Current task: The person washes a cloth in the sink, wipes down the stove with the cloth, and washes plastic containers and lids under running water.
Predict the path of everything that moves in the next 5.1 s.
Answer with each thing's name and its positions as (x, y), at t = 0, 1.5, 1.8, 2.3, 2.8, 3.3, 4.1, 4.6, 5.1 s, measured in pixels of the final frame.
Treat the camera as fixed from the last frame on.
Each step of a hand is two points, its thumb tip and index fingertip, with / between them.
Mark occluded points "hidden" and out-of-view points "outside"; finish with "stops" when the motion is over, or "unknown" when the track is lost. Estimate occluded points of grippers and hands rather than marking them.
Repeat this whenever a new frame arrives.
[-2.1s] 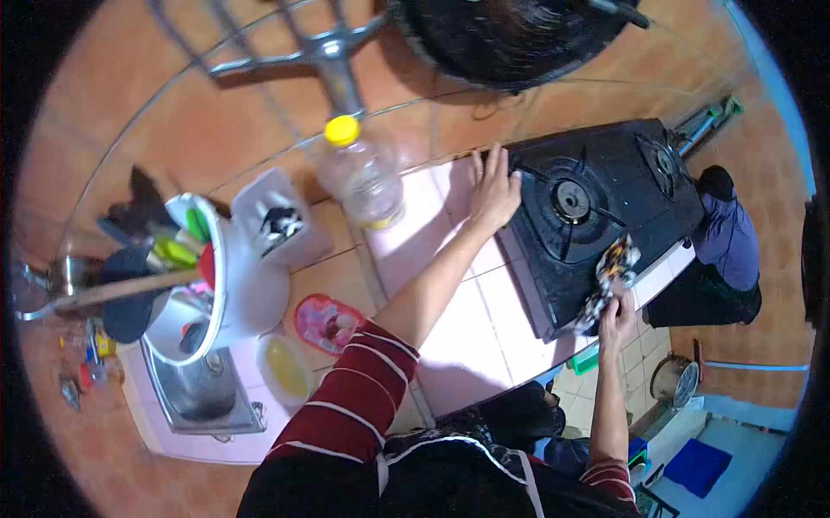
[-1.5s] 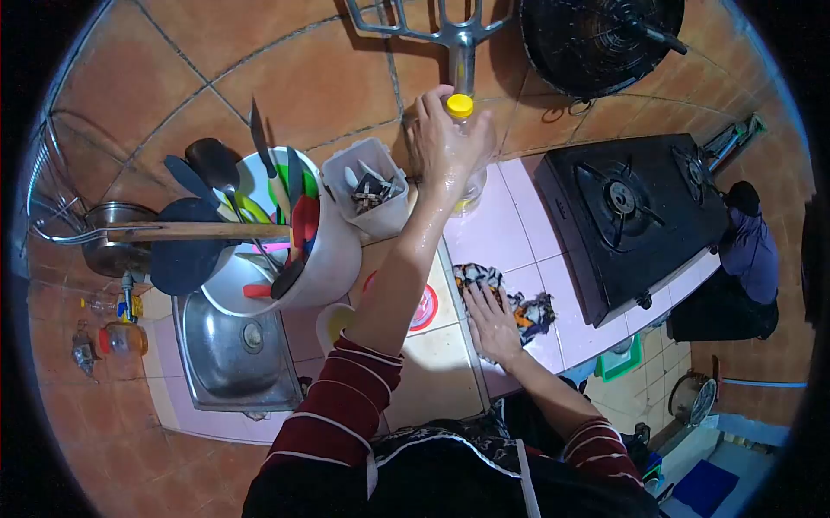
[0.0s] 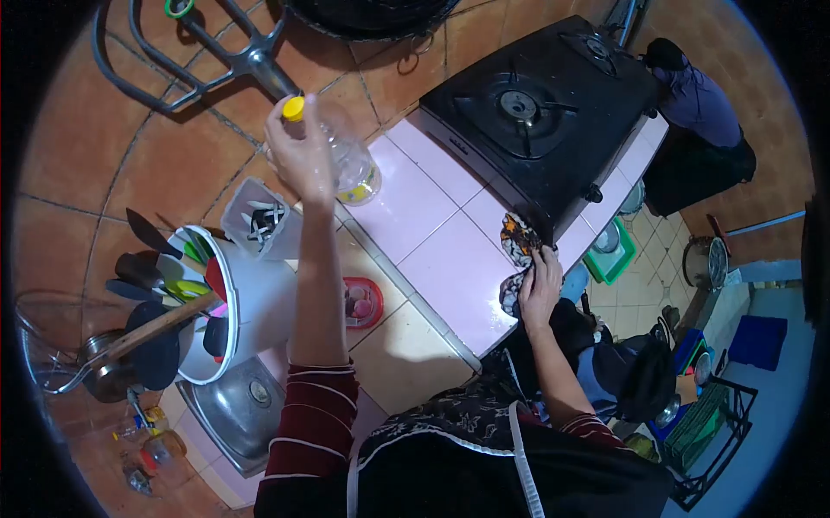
patterned black, white and orange cloth: (520, 259) (646, 128) (657, 120) (644, 167) (515, 282) (416, 364) (354, 323) (359, 383) (354, 398)
red oval plastic lid: (355, 302) (355, 302) (355, 302) (355, 302) (355, 302) (346, 298) (311, 356) (295, 439) (260, 478)
left hand: (316, 99)/(290, 105) (487, 242)/(480, 224) (495, 223)/(486, 208) (455, 277)/(445, 259) (367, 366)/(361, 347) (338, 332)/(332, 282) (284, 375)/(308, 350) (262, 453)/(277, 437) (250, 497)/(252, 492)
right hand: (534, 268)/(540, 249) (648, 122)/(655, 111) (658, 123)/(662, 129) (634, 164)/(642, 162) (523, 266)/(542, 251) (425, 345)/(430, 332) (348, 326)/(333, 303) (374, 387)/(361, 367) (370, 386)/(345, 368)

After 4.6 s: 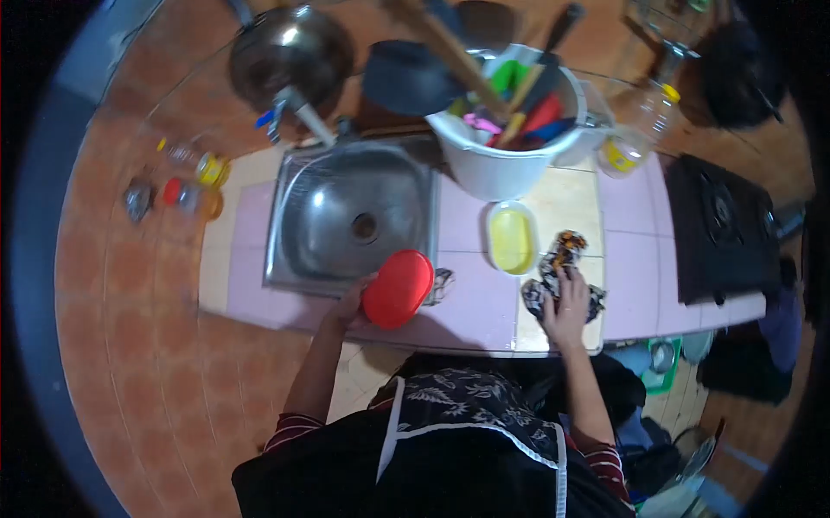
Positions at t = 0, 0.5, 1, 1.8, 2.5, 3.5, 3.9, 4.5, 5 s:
patterned black, white and orange cloth: (560, 278) (557, 282) (545, 302) (556, 293) (469, 291) (465, 282) stops
red oval plastic lid: (398, 289) (272, 301) (263, 303) stops
translucent white oval plastic container: (511, 238) (511, 238) (511, 238) (469, 236) (340, 279) (310, 233) (298, 189) (303, 203) (332, 209)
left hand: (371, 271)/(395, 270) (252, 308)/(257, 305) (282, 271)/(270, 265) (447, 234)/(450, 210) (321, 287)/(318, 266) (296, 237)/(297, 217) (283, 194)/(285, 171) (283, 193)/(314, 184) (313, 196)/(345, 192)
right hand: (549, 295)/(562, 270) (554, 290)/(556, 259) (514, 311)/(549, 299) (529, 298)/(571, 281) (450, 314)/(453, 283) (444, 288)/(454, 275) (363, 254)/(375, 235) (325, 202)/(326, 176) (334, 230)/(323, 221)

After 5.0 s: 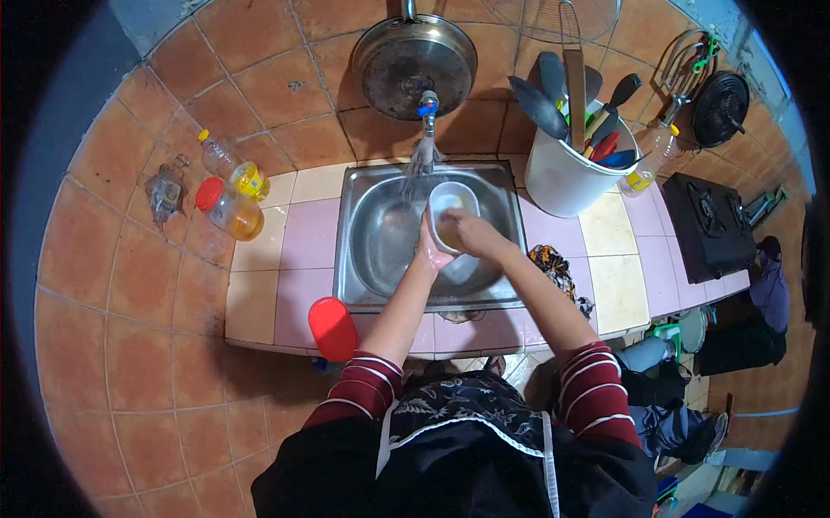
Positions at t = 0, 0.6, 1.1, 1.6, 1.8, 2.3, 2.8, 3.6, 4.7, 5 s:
translucent white oval plastic container: (453, 216) (462, 220) (433, 200) (452, 208) (476, 224) (528, 312) (576, 474) (637, 481) (624, 445) (635, 441)
left hand: (426, 204)/(458, 202) (438, 212)/(465, 205) (398, 199)/(425, 184) (420, 205)/(440, 191) (453, 220)/(467, 206) (486, 278)/(505, 275) (592, 345)/(598, 352) (560, 423)/(551, 421) (560, 447)/(547, 445) (548, 448)/(537, 444)
right hand: (453, 237)/(440, 228) (482, 236)/(474, 237) (462, 205)/(458, 202) (472, 224)/(476, 209) (488, 245)/(481, 246) (549, 342)/(540, 326) (566, 496)/(565, 486) (629, 493)/(626, 487) (620, 448)/(619, 451) (627, 444)/(633, 447)

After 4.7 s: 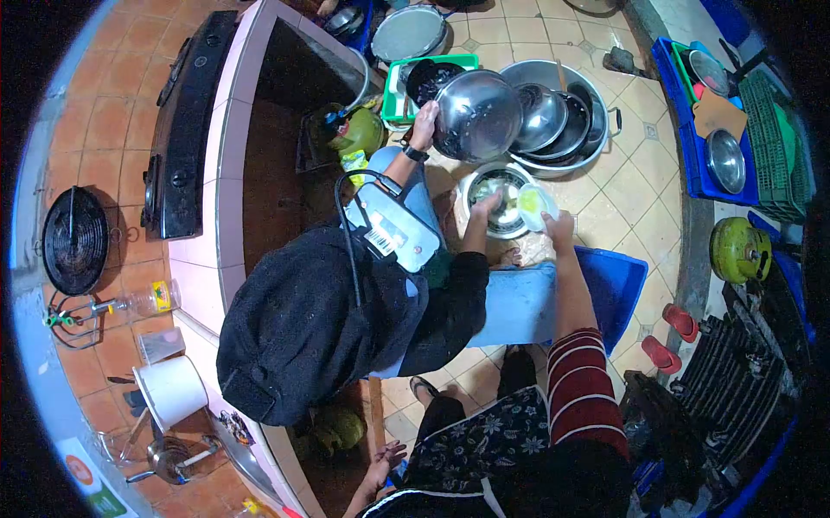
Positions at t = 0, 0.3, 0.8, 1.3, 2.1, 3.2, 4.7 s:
translucent white oval plastic container: (537, 207) (524, 200) (528, 196) (591, 278) (220, 478) (219, 462) (223, 464)
left hand: (391, 445)/(398, 441) (396, 447)/(401, 443) (398, 448)/(402, 441) (383, 439)/(387, 426) (222, 491)/(215, 476) (217, 468)/(214, 458) (218, 471)/(219, 456)
right hand: (541, 217)/(552, 212) (529, 214)/(539, 198) (533, 205)/(542, 198) (594, 281)/(588, 264) (220, 472)/(226, 470) (235, 469)/(221, 465) (238, 475)/(224, 472)

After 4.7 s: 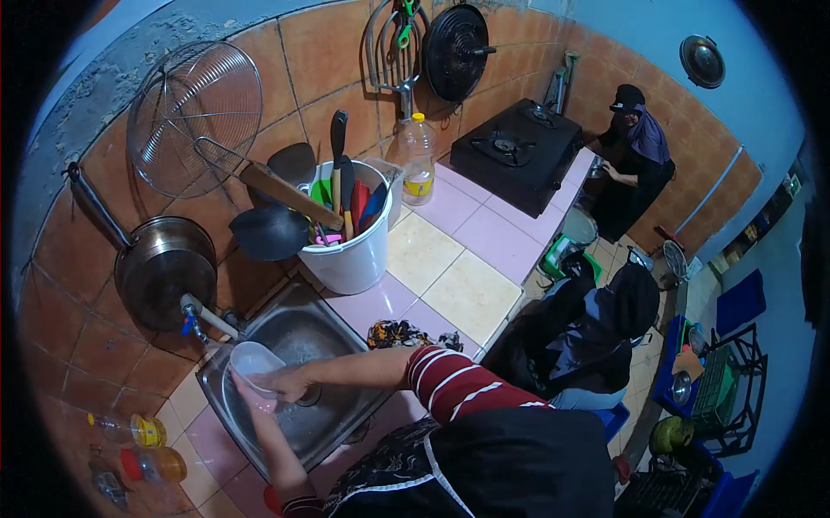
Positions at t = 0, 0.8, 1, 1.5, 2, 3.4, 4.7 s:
left hand: (228, 370)/(249, 353) (236, 363)/(255, 352) (248, 360)/(243, 350) (259, 346)/(263, 327) (245, 351)/(255, 338) (226, 370)/(241, 356) (238, 379)/(259, 362)
right hand: (280, 403)/(247, 381) (263, 388)/(266, 384) (243, 350)/(252, 355) (241, 332)/(252, 348) (242, 336)/(251, 348) (274, 390)/(254, 382) (271, 384)/(262, 382)

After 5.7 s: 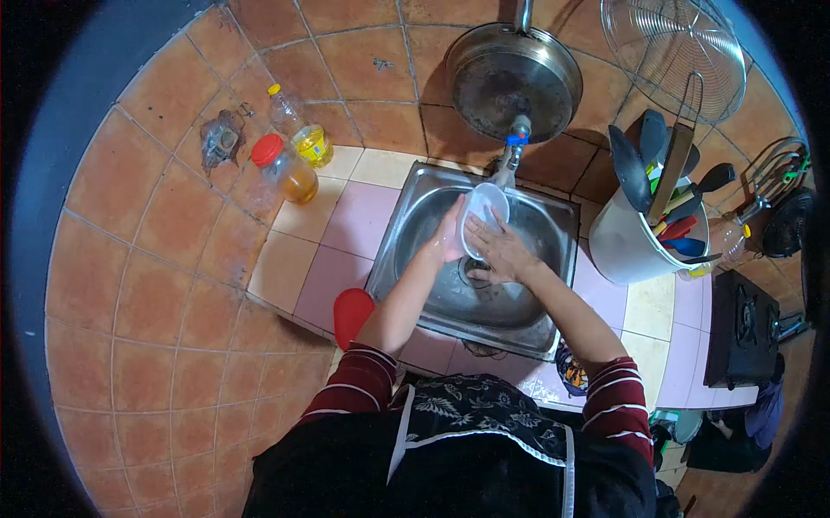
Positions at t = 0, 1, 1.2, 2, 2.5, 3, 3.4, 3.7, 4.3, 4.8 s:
red oval plastic lid: (353, 317) (353, 317) (353, 317) (353, 317) (353, 317) (353, 317) (353, 317) (353, 317) (383, 273) (495, 229)
translucent white oval plastic container: (484, 221) (479, 220) (477, 230) (478, 215) (481, 228) (482, 219) (482, 234) (484, 222) (493, 200) (518, 203)
left hand: (463, 194)/(492, 205) (501, 212)/(480, 187) (486, 184)/(476, 171) (449, 208)/(484, 209) (448, 226)/(464, 239) (473, 267)/(465, 229) (496, 277)/(492, 248) (387, 286)/(357, 268) (397, 298)/(369, 265) (498, 258)/(486, 212)
right hand: (472, 274)/(465, 226) (499, 197)/(475, 200) (498, 200)/(479, 207) (489, 189)/(477, 186) (508, 207)/(499, 207) (512, 204)/(504, 207) (503, 217)/(489, 219) (515, 211)/(499, 214) (517, 200)/(515, 198) (526, 218)/(547, 194)

